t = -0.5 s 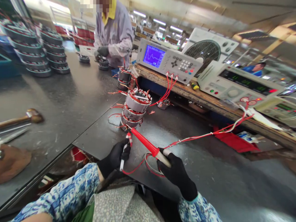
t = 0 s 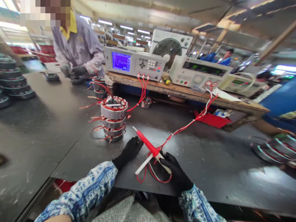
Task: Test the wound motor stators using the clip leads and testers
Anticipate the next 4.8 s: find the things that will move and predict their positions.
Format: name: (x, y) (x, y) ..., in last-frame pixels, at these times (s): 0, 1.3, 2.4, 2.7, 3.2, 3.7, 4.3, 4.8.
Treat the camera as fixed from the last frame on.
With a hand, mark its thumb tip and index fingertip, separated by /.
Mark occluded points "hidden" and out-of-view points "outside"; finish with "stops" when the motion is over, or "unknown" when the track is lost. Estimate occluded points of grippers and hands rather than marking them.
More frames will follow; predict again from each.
red high-voltage test probe: (149, 145) (174, 126) stops
white return clip lead: (144, 164) (169, 130) stops
red and white clip lead: hidden (144, 179) (133, 158) (129, 155) (128, 154) (120, 152) (86, 126) (83, 104)
red and white clip lead: hidden (134, 131) (134, 131) (134, 131) (142, 135) (154, 141) (116, 127) (112, 124)
red and white clip lead: hidden (128, 105) (131, 115) (132, 118) (128, 128) (149, 131) (123, 140) (146, 119)
left hand: (143, 140)/(141, 140) (143, 181)/(141, 189) (128, 163)/(132, 159) (128, 160)/(130, 148) (125, 157)/(125, 154) (123, 153)/(121, 152) (91, 121)/(95, 126) (82, 99)/(82, 105)
right hand: (159, 158)/(155, 154) (158, 136)/(156, 131) (134, 123)/(134, 124) (132, 124)/(129, 121) (128, 131)/(128, 127) (149, 127)/(147, 134) (108, 111)/(112, 121) (140, 99)/(142, 104)

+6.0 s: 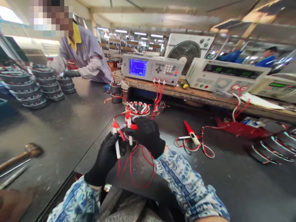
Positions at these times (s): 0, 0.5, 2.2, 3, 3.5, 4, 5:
red and white clip lead: (117, 139) (114, 142) hidden (105, 145) stops
red and white clip lead: (129, 126) (136, 136) (133, 147) (138, 153) stops
red and white clip lead: (134, 128) (147, 158) (139, 162) (155, 140) stops
right hand: (128, 124)/(134, 126) (133, 142)/(135, 138) (126, 145)/(130, 148) (152, 130)/(155, 134) (153, 127)/(157, 133) stops

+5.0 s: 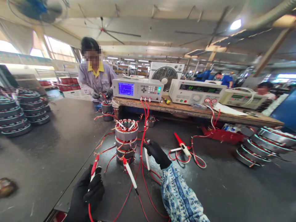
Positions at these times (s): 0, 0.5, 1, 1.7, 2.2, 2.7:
red and white clip lead: (94, 168) (100, 186) (97, 187) (96, 190) (96, 192) (96, 189)
red and white clip lead: (130, 173) (130, 173) (133, 176) (137, 180) stops
red and white clip lead: (147, 157) (150, 166) (148, 163) (146, 160) stops
left hand: (95, 172)/(91, 180) (101, 176)/(98, 186) (98, 180)/(96, 191) (96, 184)/(94, 192) (100, 180)/(97, 188) (100, 180)/(96, 189)
right hand: (142, 142)/(146, 148) (137, 147)/(142, 155) unknown

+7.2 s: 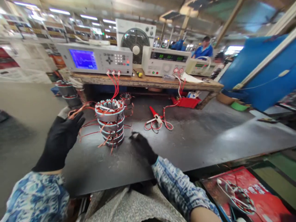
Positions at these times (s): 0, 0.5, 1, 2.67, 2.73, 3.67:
red high-voltage test probe: (156, 115) (153, 112) (153, 118) (122, 148) (122, 149) (128, 134)
white return clip lead: (151, 121) (151, 121) (151, 133) hidden (116, 172) hidden
right hand: (135, 137)/(135, 135) (150, 120)/(153, 116) (148, 135)/(151, 125) (135, 150)/(128, 143) (135, 151)/(129, 143) (139, 137)/(134, 131)

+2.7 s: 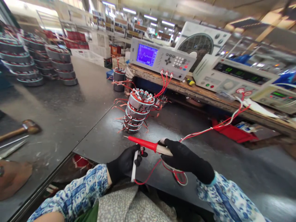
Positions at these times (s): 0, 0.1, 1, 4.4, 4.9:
red high-voltage test probe: (150, 146) (148, 146) (167, 138) (199, 139) (199, 139)
white return clip lead: hidden (135, 164) hidden hidden (188, 144)
red and white clip lead: hidden hidden hidden (158, 149) (144, 148)
red and white clip lead: hidden hidden hidden (178, 139) (156, 127)
right hand: (162, 155)/(157, 144) (160, 155)/(156, 145) (178, 146)/(173, 137) (173, 138)/(171, 138) (154, 130)/(152, 125)

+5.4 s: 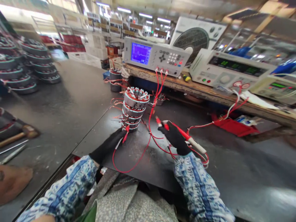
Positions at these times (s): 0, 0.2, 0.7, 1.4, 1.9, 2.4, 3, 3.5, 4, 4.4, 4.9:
red and white clip lead: (123, 138) (131, 135) (125, 111) (112, 106) (110, 106) (93, 101) (110, 105) stops
red and white clip lead: (171, 137) (186, 137) (152, 119) (146, 116) (146, 116) (146, 116) (143, 127) (151, 129) (139, 129) stops
red and white clip lead: (160, 124) (179, 123) (161, 111) (171, 114) (171, 113) (175, 110) (151, 146) (157, 135) (167, 133) (165, 114) (165, 115)
left hand: (125, 133)/(130, 135) (134, 130)/(129, 136) (129, 111)/(126, 121) (114, 99)/(115, 109) (113, 98)/(114, 109) (101, 97)/(104, 106) (113, 99)/(114, 105) stops
right hand: (160, 126)/(162, 128) (179, 122)/(173, 123) (149, 107)/(146, 116) (163, 92)/(167, 97) (163, 93)/(167, 98) (163, 94)/(166, 104) (139, 132)/(143, 131) (144, 126)/(147, 126) (150, 112)/(155, 117) (164, 100)/(165, 109) (165, 101)/(166, 109)

